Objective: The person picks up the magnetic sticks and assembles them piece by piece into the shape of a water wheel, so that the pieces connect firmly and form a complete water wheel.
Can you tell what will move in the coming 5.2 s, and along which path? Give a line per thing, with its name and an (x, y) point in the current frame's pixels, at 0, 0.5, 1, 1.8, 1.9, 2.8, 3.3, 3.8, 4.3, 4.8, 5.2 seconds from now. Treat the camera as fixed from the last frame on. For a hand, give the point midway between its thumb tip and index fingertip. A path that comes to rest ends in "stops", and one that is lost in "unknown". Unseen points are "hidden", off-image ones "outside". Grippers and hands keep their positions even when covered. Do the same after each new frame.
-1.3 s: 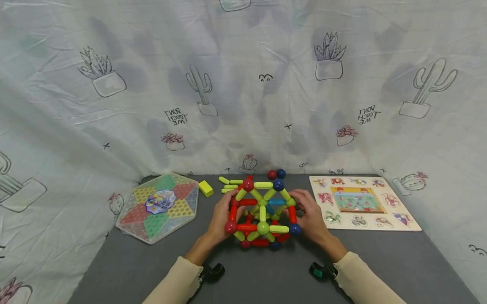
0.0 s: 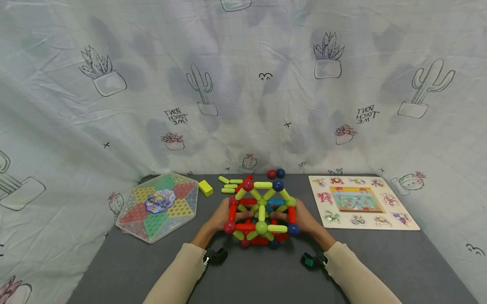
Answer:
magnetic stick-and-ball wheel: (262, 215) (261, 211) (262, 213) (266, 215) (266, 215) (265, 215) (266, 216) (268, 207) (267, 214) stops
red magnetic stick: (247, 178) (247, 178) (247, 178) (247, 178) (249, 178) (228, 184) (253, 202) (279, 224) stops
left hand: (249, 212) (248, 207) (250, 211) (239, 190) (242, 184) (226, 188) (253, 206) (283, 227) (259, 218) (223, 192) (233, 196)

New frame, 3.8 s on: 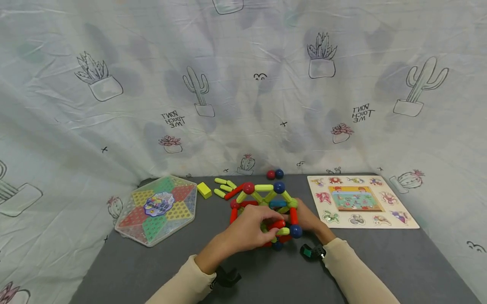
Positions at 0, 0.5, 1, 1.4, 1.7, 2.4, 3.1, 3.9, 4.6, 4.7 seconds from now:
magnetic stick-and-ball wheel: (266, 208) (265, 215) (263, 216) stops
red magnetic stick: (234, 193) (234, 193) (234, 193) (239, 188) (235, 197) (224, 215) (235, 207) (251, 227) stops
left hand: (280, 228) (257, 219) (221, 194) (231, 198) (227, 210) (226, 217) (233, 207) unknown
right hand: (277, 216) (274, 218) (273, 218) (274, 218) (273, 218) (273, 219) (273, 218) (272, 218) (281, 209) (282, 197)

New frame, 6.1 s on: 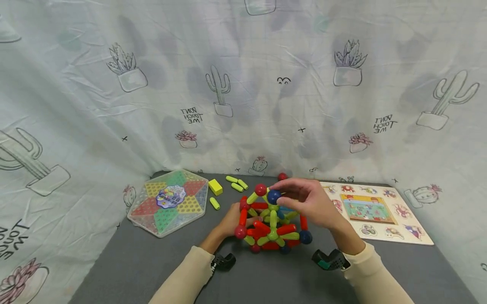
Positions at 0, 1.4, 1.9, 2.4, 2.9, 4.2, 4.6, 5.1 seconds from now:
blue magnetic ball: (274, 197) (254, 222) stops
red magnetic ball: (282, 177) (282, 177) (282, 177) (285, 182) (314, 193) (308, 232) stops
left hand: (259, 217) (254, 218) (254, 219) (255, 219) (259, 218) (264, 221) (254, 218) (241, 200)
right hand: (275, 197) (305, 182) (286, 176) (285, 181) (313, 193) (293, 225) stops

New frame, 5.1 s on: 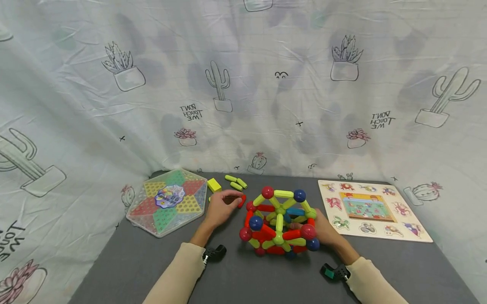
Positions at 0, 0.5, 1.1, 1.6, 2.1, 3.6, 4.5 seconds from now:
red magnetic stick: (242, 201) (239, 199) (246, 221) (253, 223) (254, 227) (223, 227) (223, 227)
blue magnetic ball: (256, 223) (256, 223) (256, 223) (266, 218) (263, 220) stops
yellow-green magnetic stick: (213, 202) (213, 202) (213, 202) (213, 202) (213, 202) (249, 195) (281, 221)
left hand: (240, 199) (236, 199) (247, 222) (252, 228) (251, 227) (246, 199) (287, 224)

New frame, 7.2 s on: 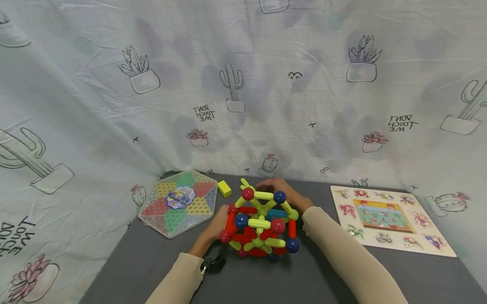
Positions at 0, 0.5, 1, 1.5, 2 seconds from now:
yellow-green magnetic stick: (252, 188) (262, 198) (276, 211) (294, 228) (286, 234)
right hand: (256, 194) (263, 201) (286, 208) (293, 224) (281, 235)

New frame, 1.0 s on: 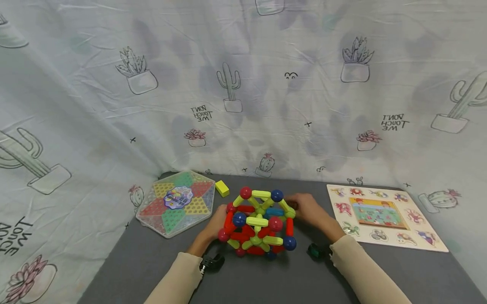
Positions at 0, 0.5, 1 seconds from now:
yellow-green magnetic stick: (273, 209) (291, 225) (283, 231)
right hand: (283, 207) (289, 221) (278, 233)

